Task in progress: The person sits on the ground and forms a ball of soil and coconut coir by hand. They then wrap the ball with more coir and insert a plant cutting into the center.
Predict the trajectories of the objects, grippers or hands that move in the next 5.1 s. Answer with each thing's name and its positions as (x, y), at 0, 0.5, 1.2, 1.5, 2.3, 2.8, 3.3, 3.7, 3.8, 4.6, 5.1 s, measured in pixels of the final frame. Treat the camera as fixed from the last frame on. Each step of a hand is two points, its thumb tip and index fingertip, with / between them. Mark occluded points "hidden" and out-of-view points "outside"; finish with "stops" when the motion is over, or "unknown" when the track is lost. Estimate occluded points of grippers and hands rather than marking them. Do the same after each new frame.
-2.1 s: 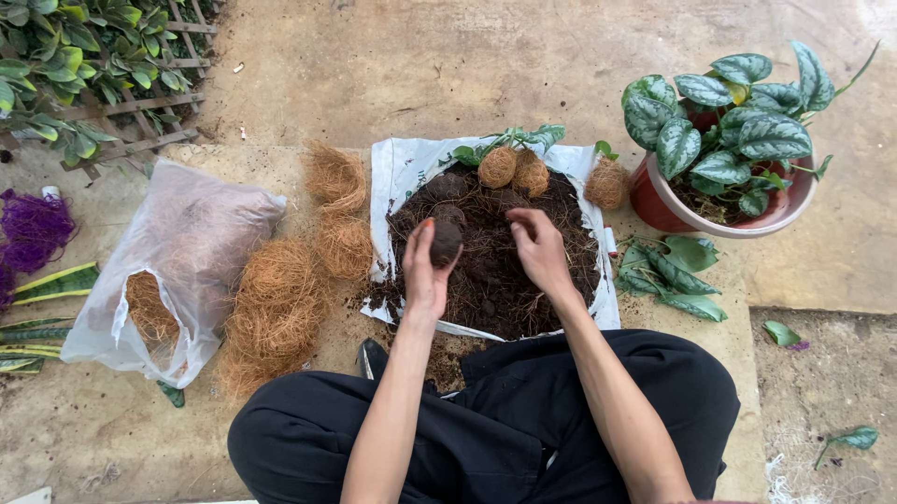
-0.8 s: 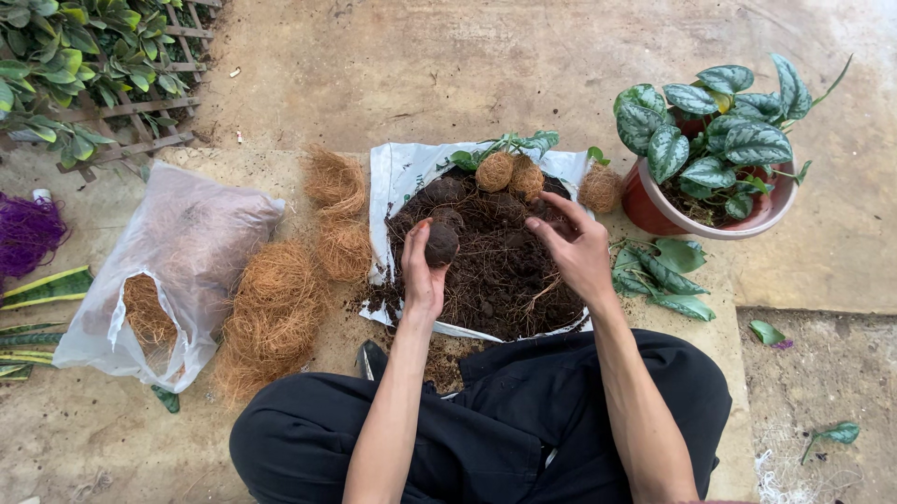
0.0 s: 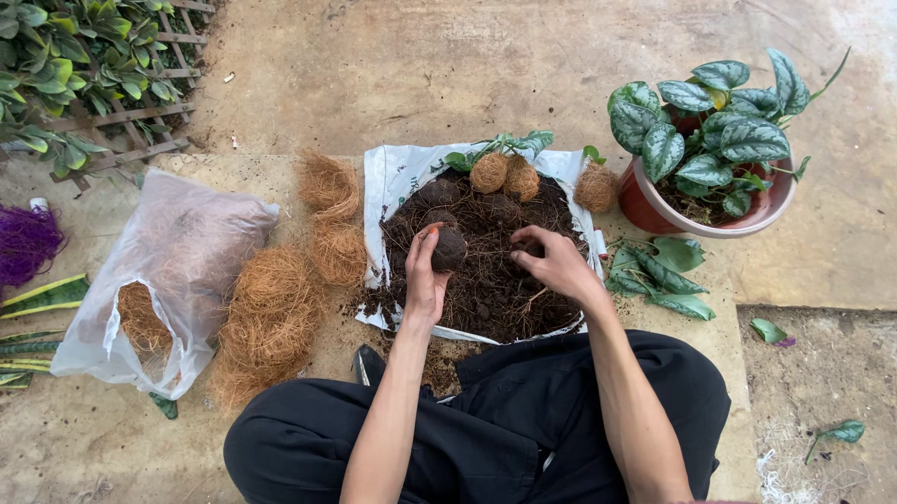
dark soil ball: (448, 249) (460, 252) (448, 256) (455, 257) (479, 273) (492, 276) (491, 274) (491, 275) (488, 274) (488, 268) (495, 276)
left hand: (435, 235)/(442, 225) (447, 238)/(456, 229) (450, 246)/(454, 233) (450, 248)/(459, 238) (468, 256)/(488, 260) (481, 252)/(502, 254) (514, 283)/(504, 259) (498, 266)/(499, 257) (494, 257)/(494, 251) (465, 247)/(491, 244) (483, 266)/(499, 257)
right hand: (512, 254)/(512, 239) (492, 238)/(483, 217) (458, 279)/(500, 221) (466, 271)/(506, 214) (489, 243)/(473, 242) (517, 223)/(487, 235) (515, 220)/(477, 235) (528, 219)/(497, 230) (529, 221)/(496, 230) (524, 221)/(494, 228) (519, 241)/(491, 245)

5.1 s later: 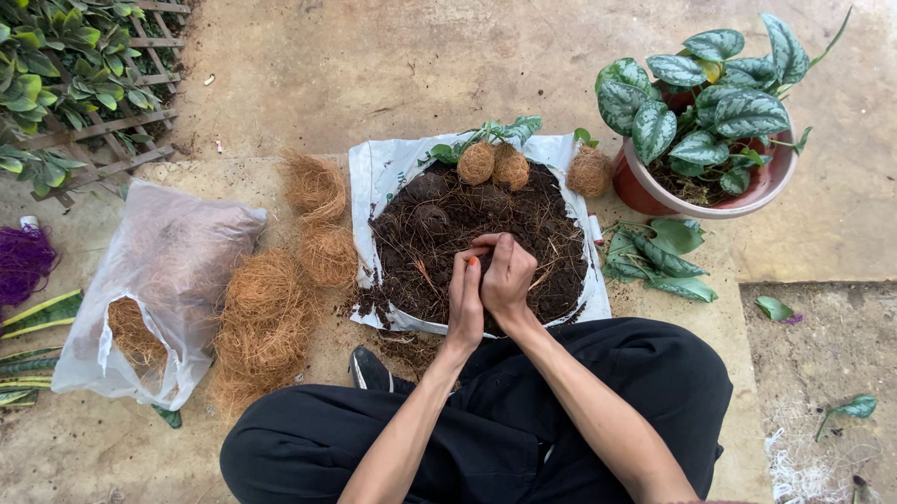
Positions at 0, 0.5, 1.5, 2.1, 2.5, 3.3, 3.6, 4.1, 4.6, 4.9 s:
dark soil ball: (485, 273) (461, 253) (442, 254) (438, 256) (437, 262) (443, 257) stops
left hand: (472, 263)/(489, 252) (440, 240)/(457, 229) (437, 247)/(441, 232) (448, 249)/(443, 233) (443, 251)/(441, 238) (449, 248)/(448, 234) (456, 247)/(454, 230) (447, 243)/(449, 233) (441, 241)/(450, 233) (439, 243)/(446, 236)
right hand: (506, 236)/(479, 240) (473, 233)/(469, 213) (455, 254)/(452, 215) (456, 248)/(450, 214) (454, 251)/(449, 213) (463, 244)/(453, 214) (473, 235)/(455, 212) (462, 245)/(447, 221) (457, 252)/(453, 218) (452, 251)/(451, 216)

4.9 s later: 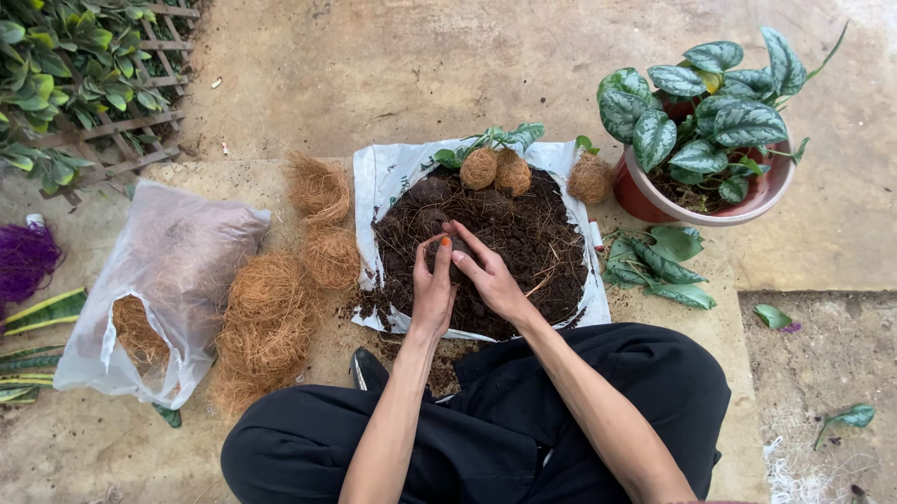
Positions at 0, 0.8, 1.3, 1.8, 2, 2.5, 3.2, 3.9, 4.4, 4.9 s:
dark soil ball: (447, 258) (456, 257) (454, 257) (452, 256) (452, 257) (457, 255) (462, 258) (484, 262) (462, 279) (455, 271)
left hand: (442, 246)/(449, 239) (433, 243)/(450, 234) (432, 242)/(449, 235) (426, 244)/(450, 236) (425, 245)/(452, 235) (427, 246)/(451, 232) (439, 252)/(453, 236) (448, 244)/(444, 220) (443, 254)/(463, 251) (432, 243)/(449, 220)
right hand: (456, 253)/(455, 219) (452, 276)/(457, 215) (453, 271)/(452, 222) (452, 267)/(453, 219) (456, 268)/(456, 218) (458, 263)/(458, 219) (459, 261)/(451, 228) (485, 233)/(478, 233) (455, 256)/(446, 264) (454, 251)/(457, 229)

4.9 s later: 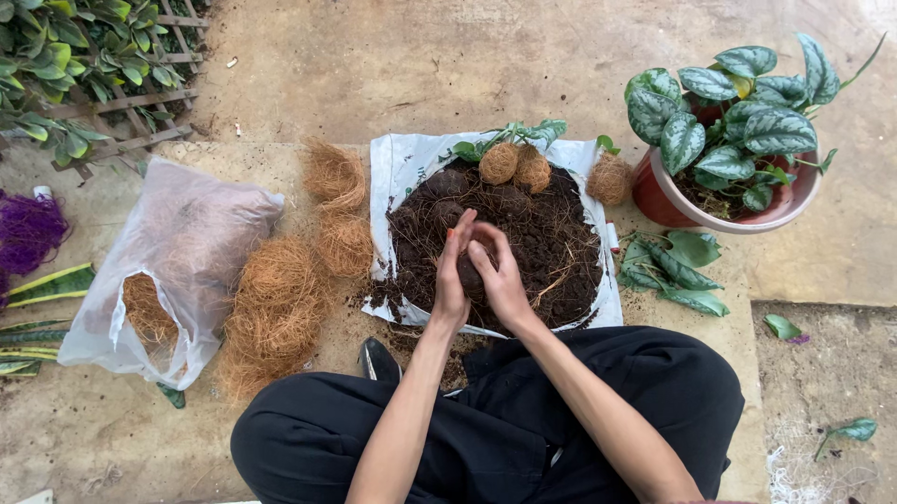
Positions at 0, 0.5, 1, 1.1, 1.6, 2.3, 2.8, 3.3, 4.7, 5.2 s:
dark soil ball: (472, 266) (486, 276) (484, 272) (484, 273) (478, 249) (483, 267) (478, 261) (489, 268) (498, 248) (479, 270)
left hand: (452, 237)/(468, 214) (480, 250)/(500, 255) (477, 250)/(495, 251) (484, 253)/(499, 251) (456, 235)/(470, 218) (463, 246)/(481, 229) (466, 239)/(472, 214) (493, 256)/(495, 260) (465, 237)/(474, 227) (465, 246)/(470, 227)
right hand: (474, 246)/(476, 224) (490, 243)/(491, 216) (480, 254)/(488, 226) (484, 257)/(482, 237) (494, 229)/(489, 222) (492, 244)/(472, 253) (493, 240)/(488, 221) (507, 241)/(493, 228) (515, 223)/(501, 224) (481, 244)/(470, 255)

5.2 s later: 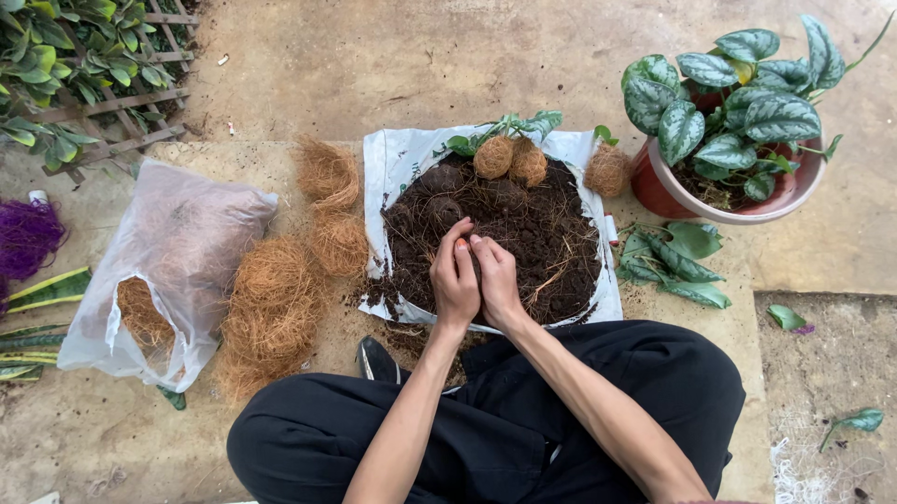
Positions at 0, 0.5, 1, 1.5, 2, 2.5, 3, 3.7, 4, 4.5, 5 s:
dark soil ball: (475, 267) (439, 248) (459, 265) (480, 256) (468, 274) (476, 267) (474, 274) (486, 247) (468, 269) (467, 260) (443, 244)
left hand: (460, 244)/(465, 223) (414, 230)/(434, 221) (446, 240)/(469, 245) (457, 235)/(456, 205) (450, 241)/(454, 222) (471, 243)/(483, 223) (472, 251)/(486, 265) (448, 232)/(455, 209) (451, 235)/(466, 221) (455, 232)/(479, 227) (425, 227)/(435, 219)
right hand: (477, 240)/(465, 253) (467, 240)/(457, 224) (435, 272)/(451, 226) (495, 222)/(476, 233) (463, 252)/(454, 259) (477, 238)/(490, 222) (467, 264)/(465, 247) (505, 212)/(488, 222) (472, 241)/(461, 255) (477, 233)/(473, 230) (487, 261)/(486, 218)

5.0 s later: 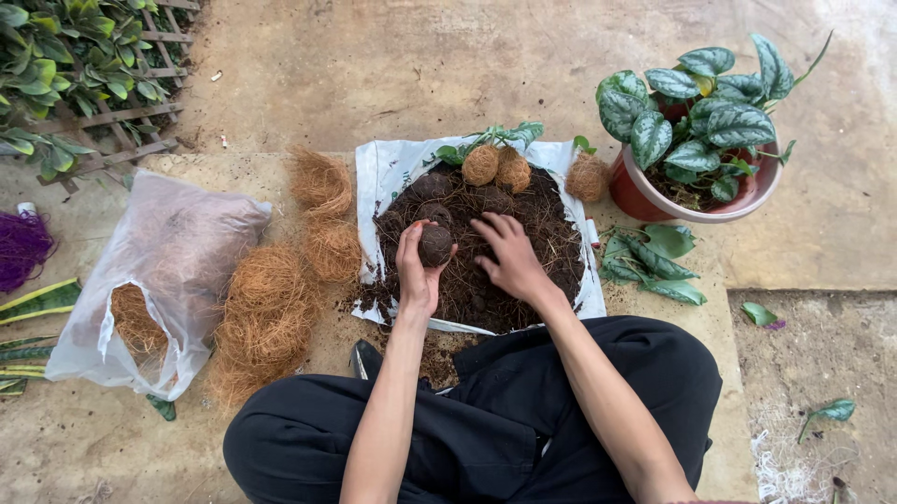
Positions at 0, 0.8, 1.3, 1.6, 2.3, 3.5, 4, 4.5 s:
dark soil ball: (435, 245) (433, 244) (442, 249) (453, 252) (481, 279) (469, 273) (453, 235) (474, 245)
left hand: (418, 228)/(427, 222) (416, 228)/(425, 222) (437, 232)/(438, 227) (456, 239)/(453, 231) (486, 262)/(490, 235) (464, 250)/(485, 249) (433, 232)/(439, 211) (486, 256)/(472, 219)
right hand: (477, 262)/(475, 221) (502, 269)/(494, 242) (509, 240)/(502, 217) (477, 238)/(475, 213) (472, 254)/(463, 264) (462, 254)/(458, 237) (453, 270)/(461, 215) (480, 266)/(485, 219)

